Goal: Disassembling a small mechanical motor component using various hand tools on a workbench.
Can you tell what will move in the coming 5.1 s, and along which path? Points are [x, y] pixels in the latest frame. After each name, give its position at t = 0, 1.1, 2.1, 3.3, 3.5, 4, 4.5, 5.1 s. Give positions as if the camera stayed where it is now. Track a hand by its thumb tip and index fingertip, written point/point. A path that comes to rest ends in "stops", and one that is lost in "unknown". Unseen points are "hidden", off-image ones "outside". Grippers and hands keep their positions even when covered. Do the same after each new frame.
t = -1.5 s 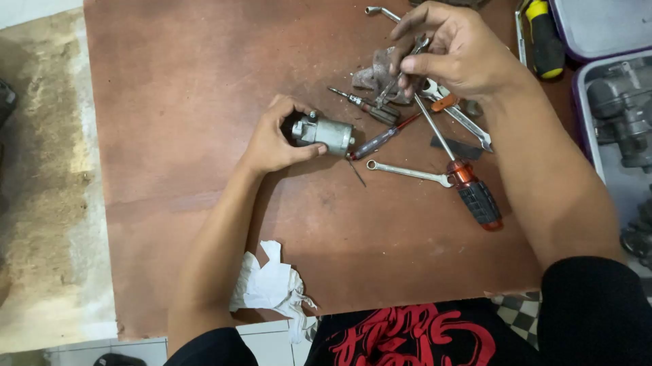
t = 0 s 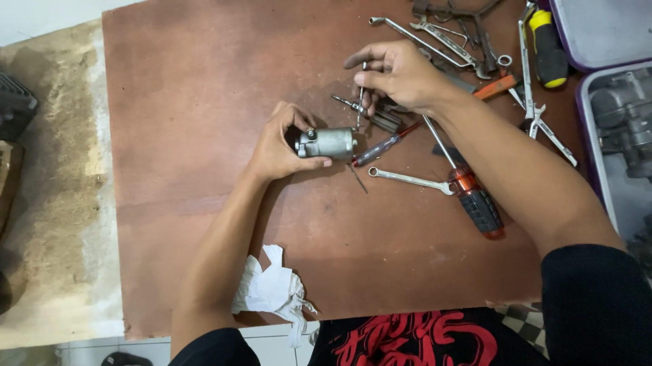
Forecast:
silver cylindrical starter motor: [327, 143] [324, 139] [326, 128] [322, 120] [319, 119] [322, 114] [316, 108] [323, 125]
small steel combination wrench: [362, 95] [343, 97] [334, 79] hidden hidden [330, 78] [353, 111] [354, 78]
left hand: [328, 165]/[302, 136] [328, 159]/[301, 132] [331, 141]/[317, 112] [334, 128]/[307, 104] [334, 128]/[307, 105] [334, 124]/[306, 100] [329, 125]/[306, 104] [334, 140]/[318, 104]
right hand: [358, 81]/[346, 67] [331, 81]/[321, 76] [322, 60]/[315, 53] [297, 42]/[309, 68] [297, 42]/[310, 69] [328, 70]/[321, 68] [371, 128]/[351, 116] [352, 73]/[344, 61]

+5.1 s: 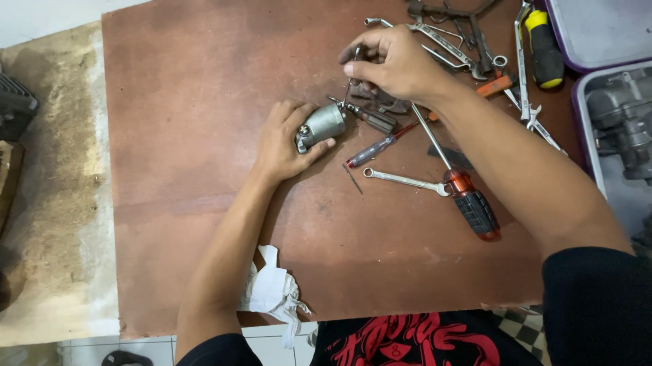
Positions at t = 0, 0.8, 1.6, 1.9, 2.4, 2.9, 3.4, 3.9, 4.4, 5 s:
small steel combination wrench: [350, 79] [330, 84] [351, 129] [352, 112] [348, 76] [342, 76] [340, 87] [348, 96] [361, 101] [347, 79]
right hand: [349, 74]/[341, 63] [315, 69]/[315, 73] [364, 143]/[354, 140] [360, 124]/[357, 117] [348, 63]/[349, 64] [335, 56]/[335, 64] [332, 73]/[334, 81] [349, 110]/[344, 97] [367, 107]/[358, 97] [342, 63]/[343, 73]

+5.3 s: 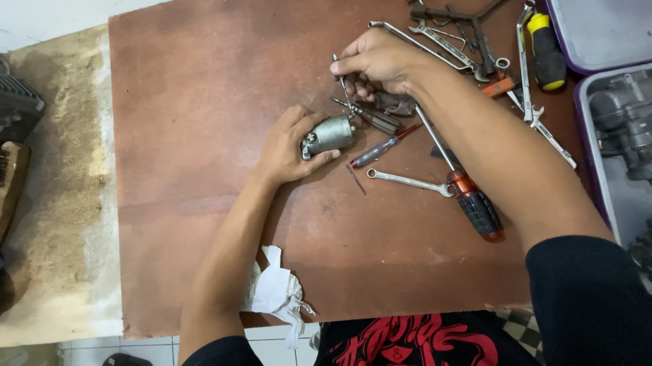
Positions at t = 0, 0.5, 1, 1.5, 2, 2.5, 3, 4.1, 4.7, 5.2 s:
silver cylindrical starter motor: [328, 136] [330, 135] [328, 132] [329, 133] [330, 134] [333, 135] [329, 121] [318, 113] [312, 119] [325, 140]
small steel combination wrench: [342, 84] [356, 115] [363, 87] [351, 76] [346, 83] [340, 84] [333, 72] [353, 118] [345, 122] [366, 65]
left hand: [335, 152]/[325, 116] [336, 151]/[324, 114] [337, 148]/[325, 112] [337, 149]/[325, 113] [337, 150]/[326, 114] [336, 146]/[326, 113] [331, 135]/[317, 101] [330, 132]/[311, 104] [327, 137]/[310, 112] [333, 159]/[325, 124]
right hand: [334, 70]/[335, 78] [358, 125]/[356, 118] [363, 82]/[360, 79] [349, 61]/[351, 56] [339, 71]/[345, 73] [333, 69]/[340, 71] [324, 49]/[329, 47] [352, 115]/[355, 119] [346, 126]/[346, 128] [356, 57]/[360, 55]

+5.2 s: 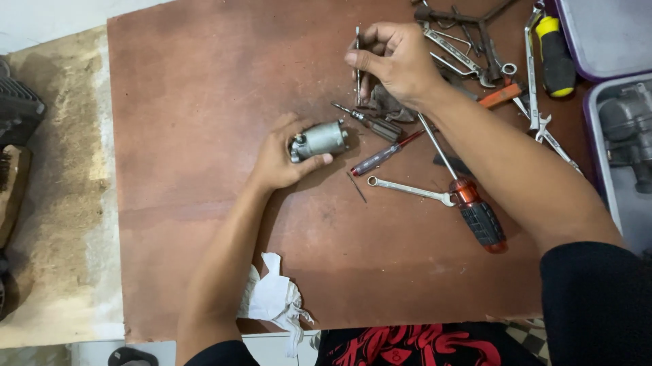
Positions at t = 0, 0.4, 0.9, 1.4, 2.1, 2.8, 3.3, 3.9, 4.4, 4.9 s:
small steel combination wrench: [358, 67] [346, 93] [342, 97] [343, 101] [345, 98] [345, 103] [344, 97] [337, 112] [348, 96] [348, 96]
right hand: [347, 60]/[351, 58] [337, 87]/[340, 82] [332, 92]/[337, 89] [335, 99]/[338, 93] [338, 91]/[339, 92] [343, 107]/[338, 98] [340, 89]/[339, 91] [338, 124]/[336, 117] [348, 100]/[342, 93] [344, 87]/[342, 87]

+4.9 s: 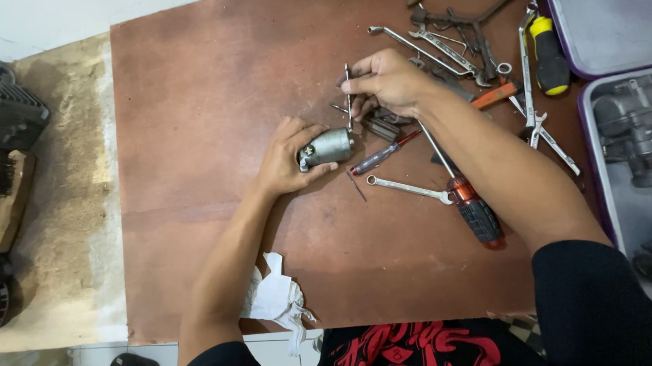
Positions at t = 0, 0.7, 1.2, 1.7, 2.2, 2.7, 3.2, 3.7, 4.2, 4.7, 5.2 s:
silver cylindrical starter motor: [326, 148] [333, 149] [311, 130] [320, 142] [323, 145] [328, 147] [333, 149] [335, 150] [315, 136] [304, 125] [292, 115]
small steel combination wrench: [348, 98] [347, 103] [346, 126] [346, 82] [347, 95] [345, 100] [347, 100] [350, 103] [346, 105] [338, 111] [332, 118]
left hand: [335, 164]/[326, 129] [339, 159]/[331, 128] [324, 143]/[306, 110] [333, 157]/[319, 121] [335, 158]/[322, 121] [335, 160]/[324, 126] [339, 162]/[331, 127] [341, 163]/[333, 130] [329, 151]/[314, 116] [320, 141]/[302, 111] [302, 131]/[293, 109]
right hand: [344, 89]/[342, 89] [343, 95]/[329, 88] [358, 131]/[337, 134] [346, 74]/[338, 70] [345, 84]/[339, 85] [342, 94]/[338, 96] [343, 93]/[341, 95] [345, 94]/[342, 99] [348, 123]/[336, 118] [348, 116]/[329, 113] [342, 131]/[335, 131]

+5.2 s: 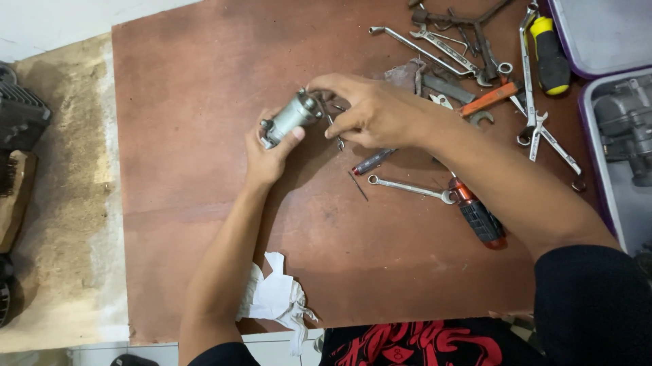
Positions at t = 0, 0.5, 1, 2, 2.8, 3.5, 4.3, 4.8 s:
silver cylindrical starter motor: [290, 118] [301, 129] [318, 145] [323, 147] [289, 120] [299, 131] [315, 143] [294, 125]
small steel combination wrench: [330, 121] [356, 71] [350, 89] [337, 107] [324, 116] [340, 108] [345, 92] [340, 113]
left hand: [301, 134]/[291, 112] [313, 148]/[305, 116] [331, 166]/[325, 129] [333, 168]/[326, 131] [306, 137]/[292, 110] [310, 154]/[304, 122] [326, 165]/[324, 130] [306, 143]/[298, 113]
right hand: [340, 133]/[333, 134] [354, 66]/[345, 41] [351, 80]/[338, 49] [339, 109]/[309, 80] [345, 144]/[320, 78] [354, 117]/[340, 104] [342, 80]/[332, 47] [335, 131]/[326, 113]

